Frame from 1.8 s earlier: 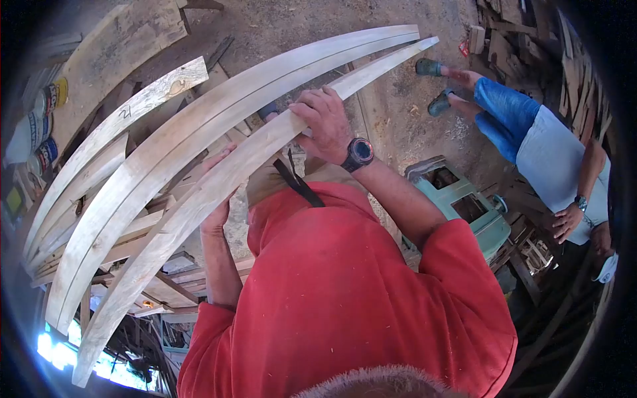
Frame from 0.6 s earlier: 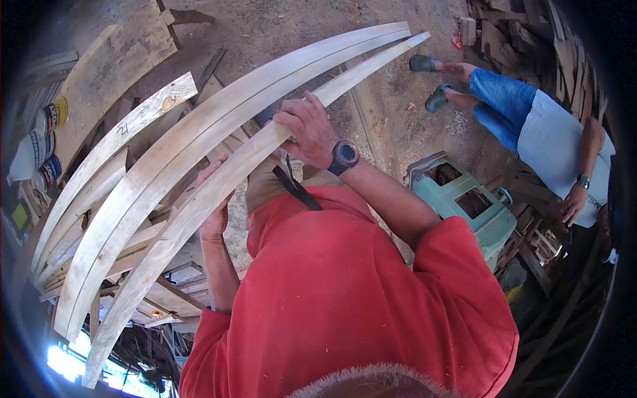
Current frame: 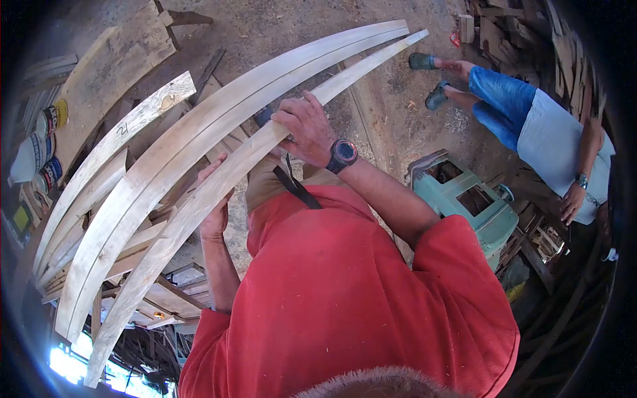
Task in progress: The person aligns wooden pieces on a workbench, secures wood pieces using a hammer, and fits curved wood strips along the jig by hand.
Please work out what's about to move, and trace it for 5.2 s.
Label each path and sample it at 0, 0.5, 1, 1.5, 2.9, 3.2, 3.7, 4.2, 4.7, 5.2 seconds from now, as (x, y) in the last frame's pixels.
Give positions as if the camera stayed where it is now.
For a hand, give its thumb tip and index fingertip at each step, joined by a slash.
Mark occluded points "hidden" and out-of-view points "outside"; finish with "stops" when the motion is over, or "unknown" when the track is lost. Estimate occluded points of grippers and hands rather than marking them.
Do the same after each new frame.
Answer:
pair of long pale wooden planks: (229, 172) (204, 160) (170, 183) (107, 246) (107, 261) (105, 251) (102, 258) (101, 279) (105, 290) (108, 285)
left hand: (230, 190)/(219, 161) (220, 178)/(216, 167) (213, 173)/(212, 163) (201, 163)/(207, 160) (276, 198)/(285, 195) (273, 194)/(272, 190) (284, 202)/(287, 197) (292, 216)/(295, 209) (298, 235)/(301, 228) (308, 233)/(312, 225)
right hand: (278, 145)/(275, 116) (267, 133)/(247, 96) (262, 128)/(225, 98) (254, 121)/(216, 90) (254, 127)/(214, 87) (255, 120)/(217, 80) (255, 124)/(214, 83) (246, 125)/(200, 87) (232, 130)/(198, 91) (235, 124)/(200, 85)

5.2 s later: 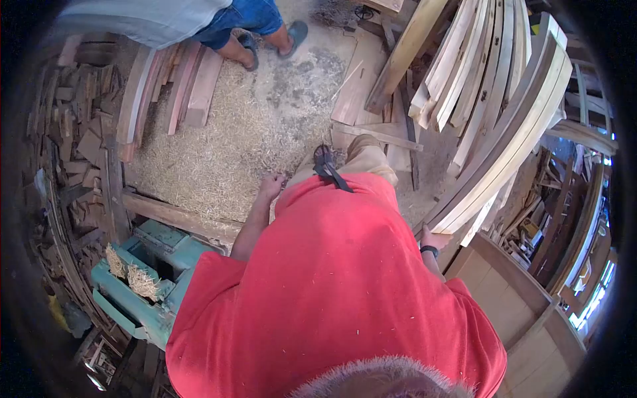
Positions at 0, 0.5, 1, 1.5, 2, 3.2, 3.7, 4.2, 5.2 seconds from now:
pair of long pale wooden planks: (518, 149) (514, 154) (501, 171) (538, 131) stops
left hand: (284, 174)/(284, 179) (290, 159)/(290, 164) (312, 161)/(307, 162) (297, 176)/(290, 162) (294, 159)/(288, 154) (298, 156)/(295, 155) (300, 168)/(296, 160) (293, 150)/(289, 150) (263, 99)/(265, 107)
right hand: (423, 226)/(453, 236) (423, 224)/(453, 236) (413, 234)/(441, 244) (364, 216)/(363, 219) (343, 206)/(352, 208) (340, 201)/(360, 201) (345, 195)/(354, 196) (355, 181)/(362, 181) (348, 133)/(356, 138)

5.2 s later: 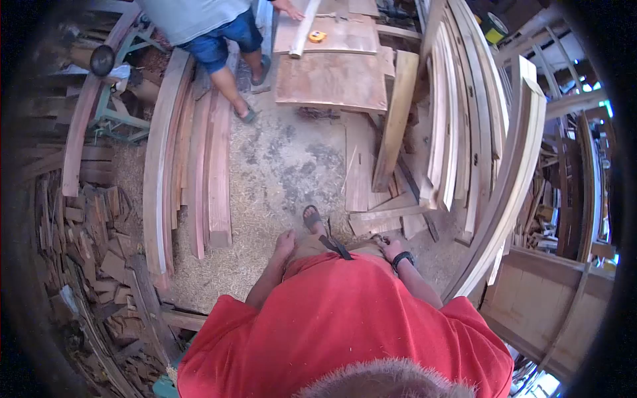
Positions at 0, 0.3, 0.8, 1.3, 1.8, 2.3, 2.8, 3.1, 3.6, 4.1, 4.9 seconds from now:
short pale wood strip: (308, 20) (308, 20) (308, 20) (308, 20) (309, 14) (308, 15) (313, 9) (338, 0) outside stops
left hand: (294, 230)/(296, 236) (267, 223)/(270, 224) (257, 168)/(259, 168) (292, 39)/(291, 38) (306, 38)/(292, 37) (305, 34)/(292, 35) (310, 31)/(304, 32) (340, 20)/(329, 18) (349, 15)/(337, 10) (342, 11)/(333, 6) (314, 16)/(307, 8)
right hand: (376, 242)/(381, 240) (364, 204)/(371, 199) (360, 110)/(370, 98) (367, 71)/(383, 65) (366, 71)/(382, 65) (365, 70)/(382, 65) (365, 69)/(382, 63) (365, 68)/(382, 64) (365, 68)/(382, 63) (365, 66)/(382, 60) (338, 18)/(350, 12)

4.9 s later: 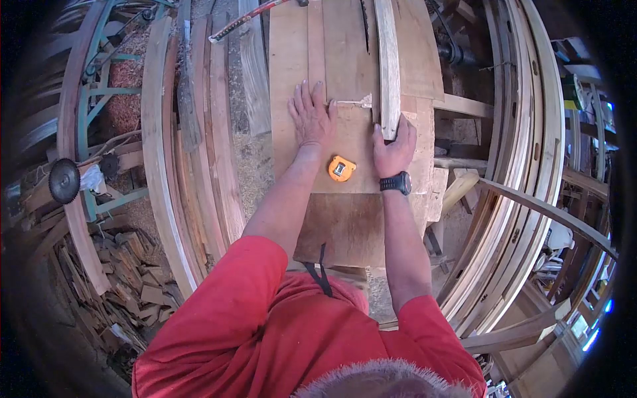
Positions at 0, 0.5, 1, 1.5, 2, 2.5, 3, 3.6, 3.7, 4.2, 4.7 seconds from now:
short pale wood strip: (389, 55) (384, 52) (382, 47) (381, 46) (382, 48) (381, 50) (382, 51) (412, 70) (413, 80) (379, 115) (346, 152)
left hand: (333, 103)/(318, 82) (333, 103)/(317, 82) (333, 104)/(317, 82) (333, 103)/(318, 82) (334, 103)/(318, 82) (334, 103)/(317, 82) (333, 104)/(318, 82) (338, 107)/(317, 83) (346, 102)/(319, 77) (380, 123)/(380, 115) (328, 168)/(339, 164)
right hand: (378, 128)/(401, 114) (371, 122)/(398, 108) (371, 125)/(396, 111) (371, 118)/(396, 106) (371, 118)/(395, 108) (371, 116)/(394, 107) (373, 117)/(394, 107) (421, 161)/(428, 152) (425, 181)/(423, 170) (353, 219)/(361, 202) (414, 137)/(410, 105)

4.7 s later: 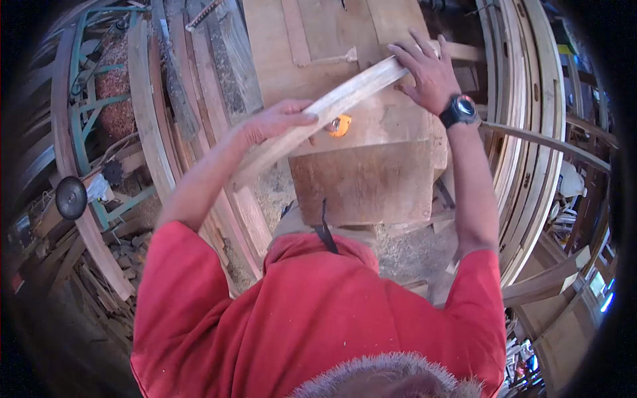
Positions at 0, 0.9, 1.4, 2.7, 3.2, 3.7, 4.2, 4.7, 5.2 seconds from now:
short pale wood strip: (336, 102) outside outside (361, 0) (360, 2) outside outside (361, 2) (364, 2)
left hand: (319, 119)/(332, 115) (326, 50)/(317, 34) stops
right hand: (404, 79)/(393, 47) (395, 50)/(411, 58) (374, 44)/(390, 42) (362, 50)/(383, 44) (360, 55)/(380, 45) (361, 55)/(380, 44) (358, 58)/(381, 45) (364, 57)/(382, 48) (370, 54)/(388, 48)

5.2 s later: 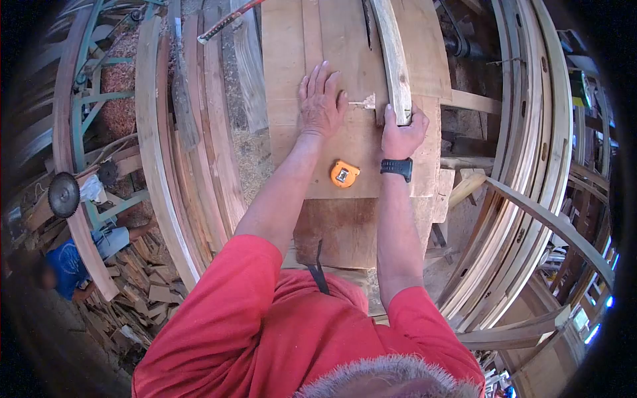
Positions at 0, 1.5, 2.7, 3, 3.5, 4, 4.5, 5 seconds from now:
short pale wood strip: (393, 48) (385, 39) (387, 46) (388, 57) (384, 29) (385, 29) (385, 41) (388, 52)
claw hammer with red and black handle: (241, 12) (241, 12) (241, 12) (241, 12) (241, 12) (241, 12) (241, 12) (256, 4)
left hand: (344, 95)/(337, 72) (344, 94)/(338, 72) (344, 94)/(337, 72) (344, 95)/(337, 73) (345, 96)/(336, 72) (345, 97)/(337, 73) (278, 45)/(265, 22) (237, 26)/(229, 27)
right hand: (390, 108)/(409, 103) (379, 108)/(401, 102) (377, 108)/(400, 102) (380, 126)/(408, 115) (380, 123)/(401, 115) (378, 121)/(402, 113) (378, 117)/(405, 112) (408, 154)/(410, 150)

